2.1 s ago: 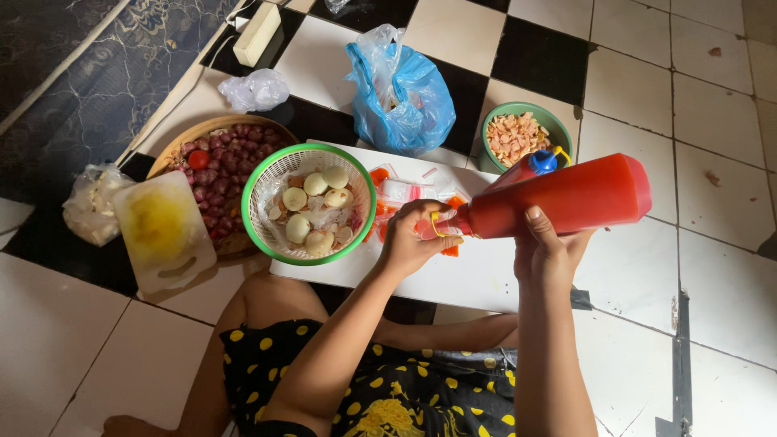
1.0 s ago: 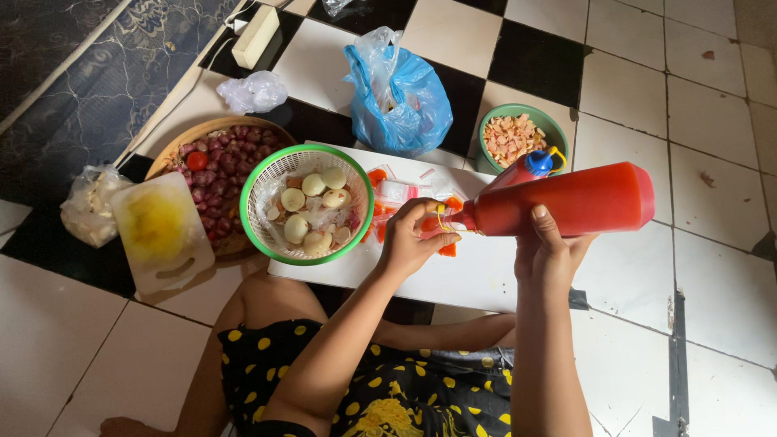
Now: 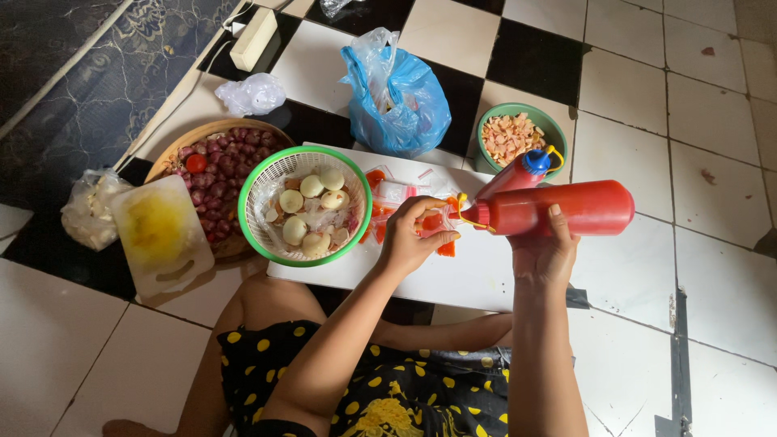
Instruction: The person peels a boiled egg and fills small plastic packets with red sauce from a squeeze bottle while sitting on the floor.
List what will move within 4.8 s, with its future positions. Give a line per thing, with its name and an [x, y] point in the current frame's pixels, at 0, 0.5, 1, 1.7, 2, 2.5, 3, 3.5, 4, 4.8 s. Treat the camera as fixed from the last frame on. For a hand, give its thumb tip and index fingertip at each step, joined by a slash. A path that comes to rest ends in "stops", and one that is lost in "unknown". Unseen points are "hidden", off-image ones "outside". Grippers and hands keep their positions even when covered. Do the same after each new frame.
red squeeze bottle with red cap: [549, 210] [513, 229] [495, 237] [562, 212] [552, 207] [550, 207] [557, 216] [495, 234] [519, 229] [522, 228]
left hand: [457, 235]/[443, 207] [437, 231]/[442, 208] [453, 241]/[442, 206] [450, 240]/[442, 213] [449, 241]/[439, 214] [452, 242]/[438, 213] [450, 240]/[439, 210] [459, 240]/[450, 209] [459, 236]/[441, 208] [445, 224]/[443, 210]
right hand: [553, 197]/[575, 193] [543, 218]/[513, 218] [524, 228]/[491, 233] [541, 210]/[607, 216] [531, 209]/[600, 212] [532, 208]/[601, 211] [555, 207]/[597, 216] [516, 224]/[485, 231] [536, 232]/[489, 228] [468, 220]/[459, 226]

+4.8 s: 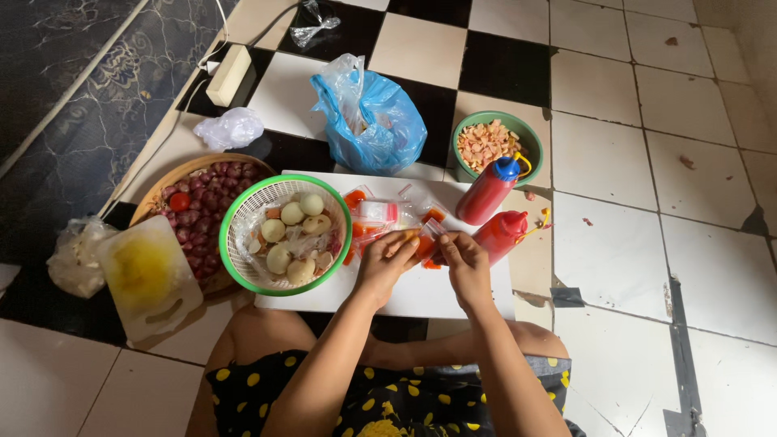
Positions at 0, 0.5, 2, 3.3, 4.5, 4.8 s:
small clear plastic sauce packet: [424, 243] [412, 249] [418, 255] [415, 246] [436, 252] [415, 256]
left hand: [419, 241]/[417, 226] [410, 241]/[409, 245] [422, 249]/[415, 252] [407, 233]/[410, 236] [382, 240]/[380, 240] [383, 268]/[380, 261]
right hand: [441, 234]/[434, 241] [420, 244]/[421, 248] [420, 248]/[420, 250] [421, 249]/[421, 247] [439, 246]/[438, 246] [415, 252]/[419, 249]

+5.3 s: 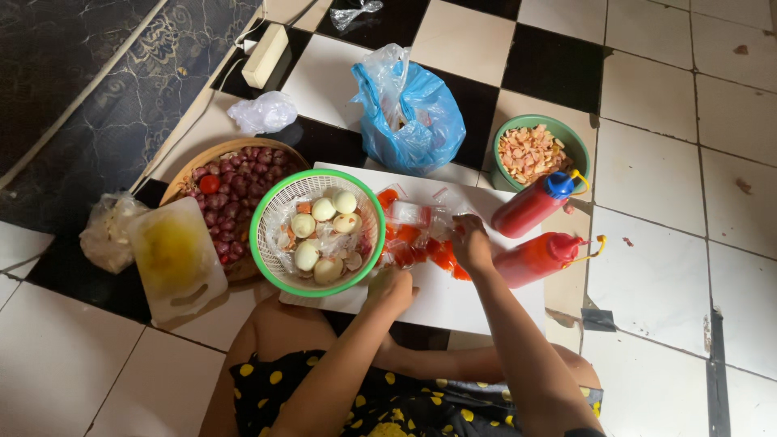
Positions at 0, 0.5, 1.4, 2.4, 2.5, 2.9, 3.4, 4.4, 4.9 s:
small clear plastic sauce packet: hidden [454, 227] [451, 233] [444, 253] [444, 254] [455, 257] [456, 261] [462, 268] [464, 260]
left hand: [415, 290]/[401, 287] [415, 287]/[402, 286] [453, 257]/[432, 229] [442, 250]/[438, 249] [444, 252]/[439, 249] [459, 261]/[453, 256] [451, 266]/[452, 256] [460, 266]/[457, 269] [459, 261]/[456, 265]
right hand: [451, 232]/[454, 220] [453, 231]/[454, 233] [465, 234]/[467, 225] [447, 260]/[457, 246] [448, 262]/[459, 246] [448, 267]/[465, 254] [447, 273]/[465, 258] [462, 271]/[480, 252] [466, 260]/[484, 249]

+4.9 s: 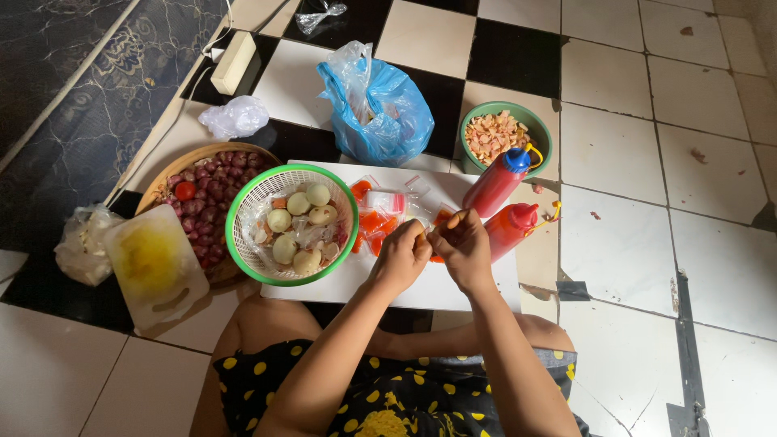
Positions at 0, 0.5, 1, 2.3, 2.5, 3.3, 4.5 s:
left hand: [424, 240]/[422, 244] [423, 237]/[417, 227] [433, 245]/[428, 229] [418, 252]/[427, 227] [420, 260]/[427, 232] [448, 257]/[443, 241] [438, 252]/[430, 227]
right hand: [430, 239]/[446, 226] [436, 233]/[451, 224] [431, 236]/[445, 228] [422, 250]/[417, 241] [421, 252]/[418, 244] [444, 251]/[442, 257] [520, 226]/[494, 226]

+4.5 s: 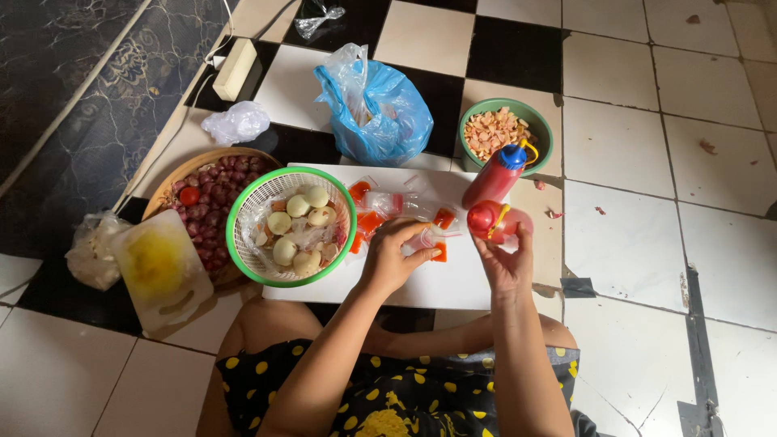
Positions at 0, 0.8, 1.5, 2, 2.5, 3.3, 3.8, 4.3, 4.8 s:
red squeeze bottle with red cap: [498, 225] [523, 202] [498, 205] [502, 206] [509, 205] [509, 222] [489, 233] [484, 237] [509, 224]
left hand: [437, 250]/[428, 224] [430, 252]/[422, 231] [432, 254]/[423, 234] [435, 256]/[427, 234] [434, 256]/[424, 231] [424, 243]/[414, 218] [422, 242]/[421, 218] [436, 244]/[425, 218] [435, 251]/[422, 227]
right hand: [520, 222]/[495, 223] [504, 205]/[571, 184] [475, 208]/[554, 182] [478, 208]/[557, 187] [486, 206]/[567, 186] [528, 202]/[521, 198] [506, 230]/[477, 231] [511, 227]/[476, 236] [523, 212]/[505, 212]

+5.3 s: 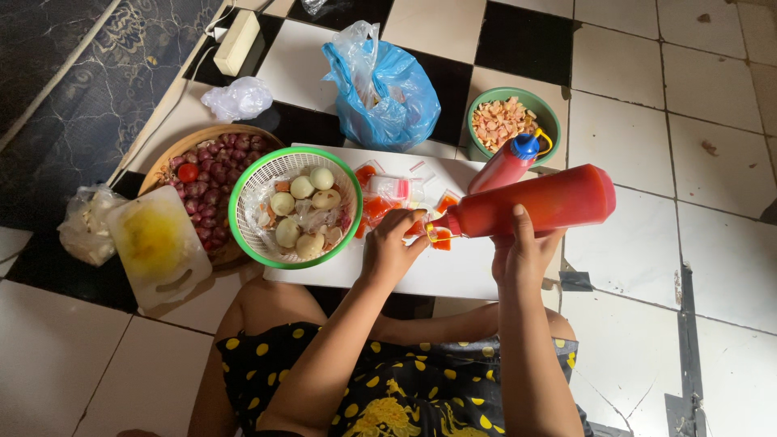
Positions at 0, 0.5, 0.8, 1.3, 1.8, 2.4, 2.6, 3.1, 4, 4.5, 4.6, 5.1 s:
red squeeze bottle with red cap: [531, 205] [527, 202] [528, 201] [528, 201] [536, 204] [506, 234] [508, 232] [516, 222] stops
small clear plastic sauce packet: [415, 228] [414, 229] [415, 229] [415, 229] [418, 227] [426, 224] [434, 224] [447, 223] [431, 225] [437, 238] [425, 231] [429, 235]
left hand: [430, 238]/[423, 213] [431, 236]/[422, 213] [433, 237]/[423, 214] [431, 237]/[422, 214] [433, 236]/[426, 212] [446, 234]/[432, 212] [454, 234]/[439, 209] [469, 236]/[453, 210] [449, 231]/[438, 210] [423, 255]/[411, 200] [406, 237]/[406, 195] [419, 221]/[425, 215]
right hand: [518, 202]/[559, 197] [504, 201]/[570, 191] [507, 198]/[573, 190] [508, 198]/[571, 190] [515, 197]/[573, 195] [523, 224]/[491, 227] [521, 227]/[484, 230] [531, 224]/[490, 224] [432, 223]/[441, 218] [442, 228]/[444, 232] [461, 222]/[459, 224] [438, 225]/[438, 228]

